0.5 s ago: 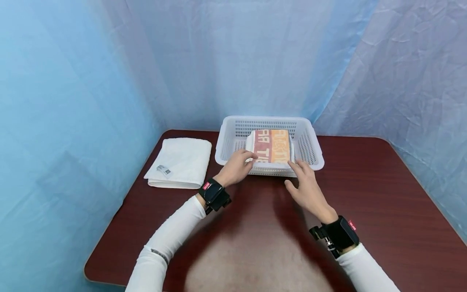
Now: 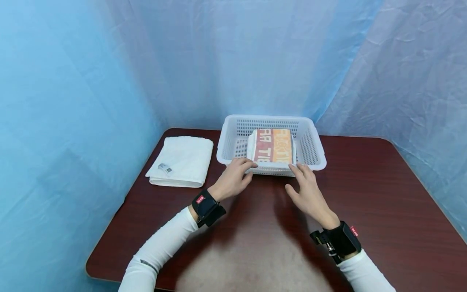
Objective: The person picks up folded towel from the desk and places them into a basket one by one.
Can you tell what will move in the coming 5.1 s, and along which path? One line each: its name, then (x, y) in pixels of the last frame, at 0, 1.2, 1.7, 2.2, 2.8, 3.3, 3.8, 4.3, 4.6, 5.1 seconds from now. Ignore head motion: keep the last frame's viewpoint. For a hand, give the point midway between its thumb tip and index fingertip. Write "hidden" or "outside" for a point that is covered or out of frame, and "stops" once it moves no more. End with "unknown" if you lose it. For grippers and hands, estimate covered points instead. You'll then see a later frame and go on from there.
left hand: (256, 169) (231, 159) (214, 151) (202, 148) (192, 149) (185, 148) (180, 153) (177, 159) stops

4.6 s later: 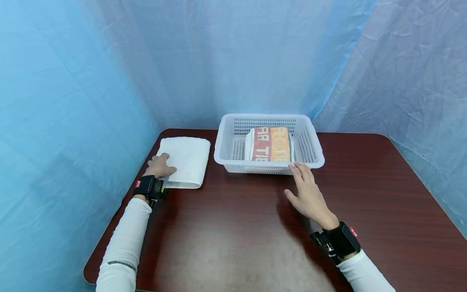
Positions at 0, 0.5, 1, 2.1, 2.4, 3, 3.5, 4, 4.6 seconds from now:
white folded towel with tag: (180, 162) (180, 162) (180, 162) (179, 165) (178, 166) (177, 170) (176, 173) (176, 178) (177, 182)
left hand: (173, 162) (173, 163) (173, 163) (172, 166) (170, 168) (169, 171) (168, 175) (167, 179) (168, 184)

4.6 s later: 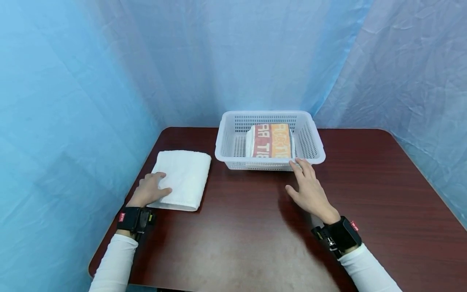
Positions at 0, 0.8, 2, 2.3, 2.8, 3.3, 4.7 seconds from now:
white folded towel with tag: (179, 180) (182, 185) (192, 192) (195, 194) (203, 197) (209, 201) (227, 207)
left hand: (170, 182) (173, 187) (182, 192) (185, 194) (191, 197) (198, 201) (217, 207)

